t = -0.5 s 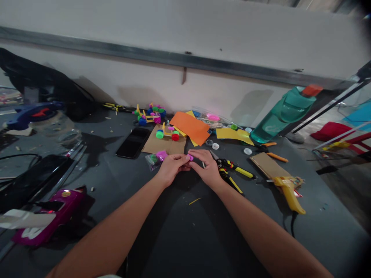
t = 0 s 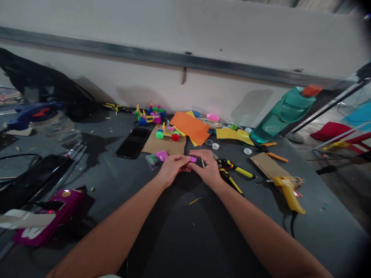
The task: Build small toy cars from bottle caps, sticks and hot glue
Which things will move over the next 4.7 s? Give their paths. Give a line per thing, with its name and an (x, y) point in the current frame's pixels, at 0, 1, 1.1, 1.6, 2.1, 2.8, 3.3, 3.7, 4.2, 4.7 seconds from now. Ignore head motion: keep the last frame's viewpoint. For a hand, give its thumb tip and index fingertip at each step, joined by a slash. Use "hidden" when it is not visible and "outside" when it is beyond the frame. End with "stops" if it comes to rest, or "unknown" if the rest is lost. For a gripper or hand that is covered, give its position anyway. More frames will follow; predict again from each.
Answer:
right hand: (190, 163)/(190, 155) (194, 158)/(194, 159) (194, 158)/(194, 159) (196, 157)/(194, 156) (192, 161)/(190, 156) stops

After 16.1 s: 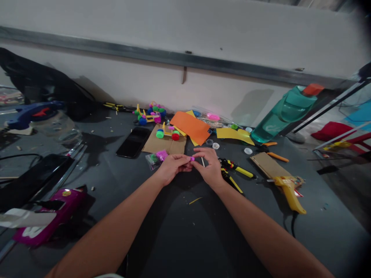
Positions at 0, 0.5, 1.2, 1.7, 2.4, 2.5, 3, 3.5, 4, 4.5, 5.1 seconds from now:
small pink clay piece: (192, 159) (192, 159) (192, 159) (193, 159) (190, 158) (192, 160) (192, 160) (192, 159) (192, 158) (193, 155) (174, 146)
left hand: (192, 158)/(192, 161) (192, 159)/(192, 158) (192, 158)/(191, 159) (193, 160)/(193, 160) (191, 155)/(191, 162) (191, 157)/(191, 161) (192, 159)/(192, 162) (190, 157)/(192, 160) (189, 156)/(191, 159) (189, 155)/(191, 158) (152, 145)/(153, 143)
right hand: (192, 160)/(193, 158) (193, 159)/(195, 160) (195, 159)/(195, 161) (197, 158)/(196, 160) (193, 161)/(192, 159) (192, 162)/(191, 156) (192, 162)/(191, 157) (192, 161)/(191, 157) (193, 159)/(193, 157) (195, 158)/(195, 155) (173, 147)/(175, 146)

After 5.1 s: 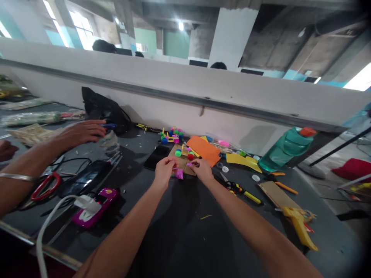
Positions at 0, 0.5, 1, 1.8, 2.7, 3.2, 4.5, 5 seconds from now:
small pink clay piece: (190, 164) (189, 168) (189, 168) (189, 168) (189, 168) (191, 168) (217, 209) (212, 201)
toy car with blue and pink bottle caps: (170, 139) (170, 139) (170, 140) (168, 140) (189, 184) stops
left hand: (176, 161)/(177, 159) (172, 154)/(173, 152) unknown
right hand: (189, 165)/(191, 164) (192, 159)/(192, 156) (177, 142)/(179, 141) (173, 142)/(174, 140) (197, 189)/(196, 183) (191, 168)/(191, 166) (223, 207)/(222, 209) (287, 216)/(304, 220)

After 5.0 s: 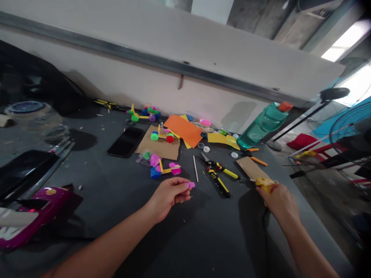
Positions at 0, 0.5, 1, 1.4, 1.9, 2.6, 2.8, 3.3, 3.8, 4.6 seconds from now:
small pink clay piece: (191, 185) (187, 178) (183, 174) stops
yellow hot glue gun: (266, 186) (281, 186) (209, 193) (208, 192) (208, 193) (208, 192) (207, 192) (210, 191) stops
left hand: (190, 184)/(191, 184) (186, 181)/(185, 179) (182, 176)/(180, 176) stops
right hand: (258, 187)/(269, 188) (271, 191)/(266, 186) (207, 199)/(200, 204) (205, 202)/(199, 207) (205, 202)/(200, 209) (205, 202)/(201, 210) (204, 202)/(201, 210) (207, 201)/(202, 208) stops

